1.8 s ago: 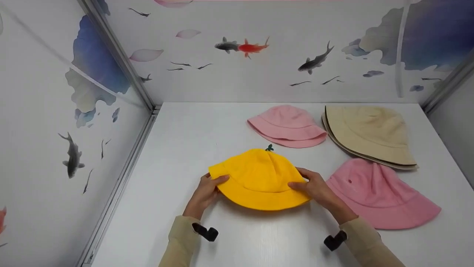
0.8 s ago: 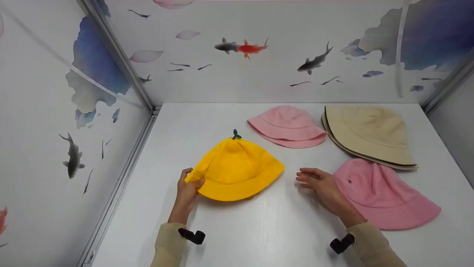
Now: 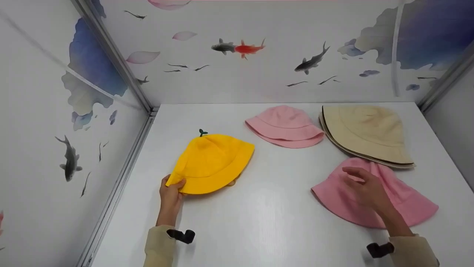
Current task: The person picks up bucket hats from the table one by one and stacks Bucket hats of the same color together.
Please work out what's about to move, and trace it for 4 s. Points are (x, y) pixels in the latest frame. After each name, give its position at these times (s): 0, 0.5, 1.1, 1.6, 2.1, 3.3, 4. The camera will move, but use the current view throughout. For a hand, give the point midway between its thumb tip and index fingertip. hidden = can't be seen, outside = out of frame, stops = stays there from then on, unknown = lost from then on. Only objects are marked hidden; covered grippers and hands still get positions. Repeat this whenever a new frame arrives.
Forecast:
darker pink bucket hat with red emblem: (376, 194) (376, 194) (376, 194) (368, 194) (362, 193) (326, 180) (298, 175)
left hand: (183, 176) (176, 180) (181, 179) (186, 177) (204, 172) (263, 176) (259, 173)
right hand: (346, 172) (408, 175) (414, 185) (410, 190) (404, 191) (361, 180) (331, 173)

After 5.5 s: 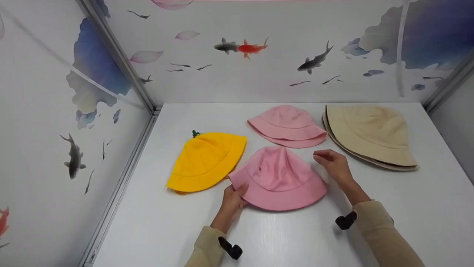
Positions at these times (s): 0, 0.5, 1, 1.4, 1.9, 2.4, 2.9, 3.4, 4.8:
darker pink bucket hat with red emblem: (279, 179) (279, 180) (279, 180) (278, 180) (278, 181) (278, 181) (275, 181) (275, 181) (280, 198)
light pink bucket hat: (287, 126) (287, 126) (287, 126) (286, 126) (285, 128) (285, 129) (288, 126) (293, 125) (266, 160)
left hand: (250, 181) (250, 181) (249, 181) (249, 182) (249, 182) (248, 180) (244, 175) (241, 175) (235, 170)
right hand: (317, 155) (322, 145) (326, 136) (324, 132) (321, 134) (316, 133) (312, 124) (312, 119) (290, 150)

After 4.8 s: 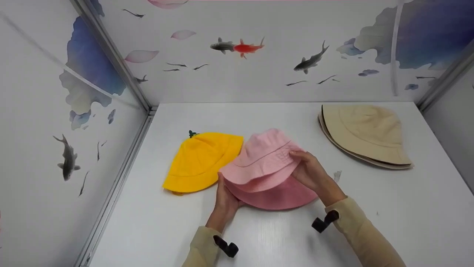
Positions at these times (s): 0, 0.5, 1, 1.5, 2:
darker pink bucket hat with red emblem: (277, 197) (277, 204) (274, 205) stops
light pink bucket hat: (264, 159) (269, 173) stops
left hand: (232, 169) (242, 178) (244, 181) (244, 180) (238, 176)
right hand: (287, 150) (304, 168) (309, 171) (289, 174) (295, 176)

